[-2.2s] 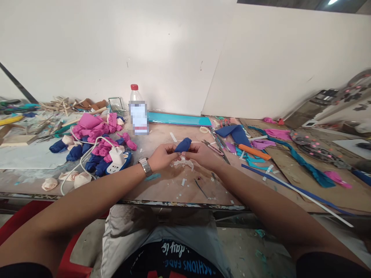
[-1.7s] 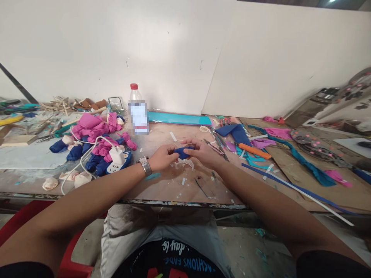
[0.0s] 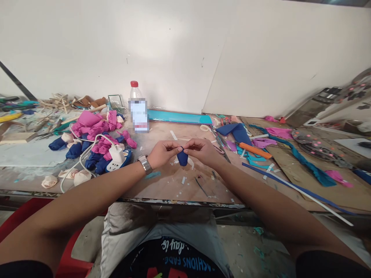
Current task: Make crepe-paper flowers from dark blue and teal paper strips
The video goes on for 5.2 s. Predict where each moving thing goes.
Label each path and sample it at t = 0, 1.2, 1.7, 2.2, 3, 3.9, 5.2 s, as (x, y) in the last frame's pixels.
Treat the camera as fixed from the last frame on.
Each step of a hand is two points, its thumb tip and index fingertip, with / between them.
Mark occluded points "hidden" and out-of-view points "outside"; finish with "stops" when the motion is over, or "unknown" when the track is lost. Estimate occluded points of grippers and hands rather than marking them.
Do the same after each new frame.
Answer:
dark blue crepe-paper flower: (183, 158) (184, 159) (180, 159) (176, 150) stops

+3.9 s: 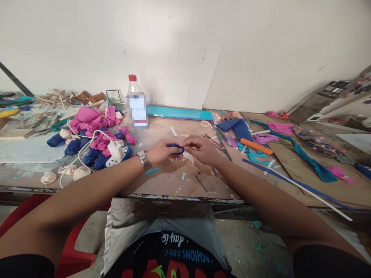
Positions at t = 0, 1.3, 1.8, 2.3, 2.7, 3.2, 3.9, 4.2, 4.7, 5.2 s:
dark blue crepe-paper flower: (176, 148) (177, 148) (177, 149) (175, 149) (175, 149) (177, 147) (175, 146) (176, 143) (175, 141) (175, 140)
left hand: (184, 151)/(184, 151) (185, 147)/(185, 149) (185, 148)/(184, 151) (185, 150)/(184, 153) (185, 149)/(184, 153) (188, 151)/(184, 154) (186, 151)/(183, 152) (188, 153)/(184, 141) stops

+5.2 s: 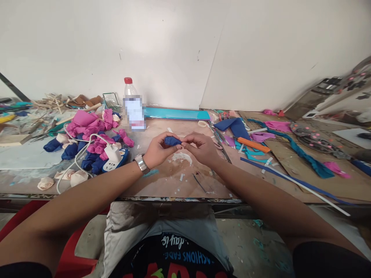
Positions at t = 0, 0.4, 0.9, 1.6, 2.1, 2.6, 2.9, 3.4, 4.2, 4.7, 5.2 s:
dark blue crepe-paper flower: (172, 141) (172, 139) (173, 141) (177, 139) (175, 137) (175, 138) (174, 138) (179, 138) (184, 140) (185, 140) (155, 119)
left hand: (184, 147)/(179, 140) (183, 146)/(179, 138) (183, 147)/(178, 141) (182, 149)/(177, 137) (181, 145)/(176, 138) (181, 145)/(175, 137) (182, 148)/(177, 141) (183, 150)/(179, 147) (183, 151)/(178, 151) (183, 150)/(179, 151) (184, 160)/(179, 162)
right hand: (182, 143)/(180, 142) (182, 142)/(181, 142) (182, 144)/(180, 143) (179, 146)/(182, 149) (180, 147)/(178, 146) (180, 145)/(179, 145) (181, 144)/(180, 144) (179, 145)/(180, 146) (180, 149)/(180, 148) (180, 147)/(182, 147) (153, 128)/(157, 130)

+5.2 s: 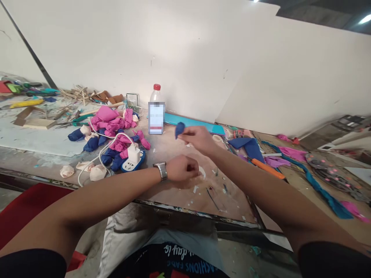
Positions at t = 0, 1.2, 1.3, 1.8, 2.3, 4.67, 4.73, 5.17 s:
wide teal crepe-paper strip: (192, 124) (192, 124) (192, 124) (192, 124) (190, 124) hidden hidden (200, 167)
left hand: (202, 174)/(196, 175) (200, 191)/(197, 189) (200, 191)/(197, 190) (202, 192)/(197, 190) (202, 192)/(197, 190) (200, 152)/(207, 161) (199, 151)/(209, 162) (200, 149)/(201, 149)
right hand: (177, 137)/(179, 139) (137, 141)/(135, 140) (146, 136)/(144, 136) (205, 121)/(207, 119) (217, 132)/(223, 130) unknown

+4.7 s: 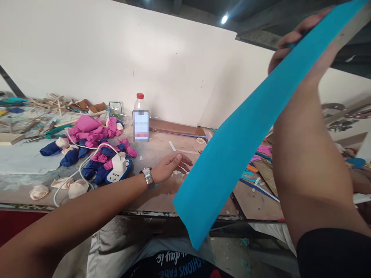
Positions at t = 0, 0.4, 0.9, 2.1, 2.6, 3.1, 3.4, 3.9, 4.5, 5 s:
wide teal crepe-paper strip: hidden (190, 169) (183, 177) (182, 176) (179, 173) (179, 165) (180, 164) (181, 164) (186, 165) (185, 161)
left hand: (182, 155)/(192, 164) (183, 152)/(185, 152) (177, 149)/(174, 142) (175, 151)/(164, 139) (175, 155)/(164, 142) (172, 154)/(164, 142) (172, 153)/(162, 140) (174, 158)/(170, 147) (173, 159)/(174, 145) (174, 161)/(173, 147)

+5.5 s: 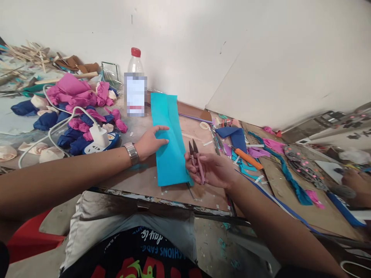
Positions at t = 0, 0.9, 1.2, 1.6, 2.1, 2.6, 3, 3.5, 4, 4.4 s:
pink-handled scissors: (197, 161) (189, 212) (188, 209) stops
right hand: (198, 159)/(187, 159) (190, 200)/(175, 213) (190, 194)/(177, 209) (189, 192)/(182, 206) (187, 193)/(182, 206) (187, 194)/(182, 208) stops

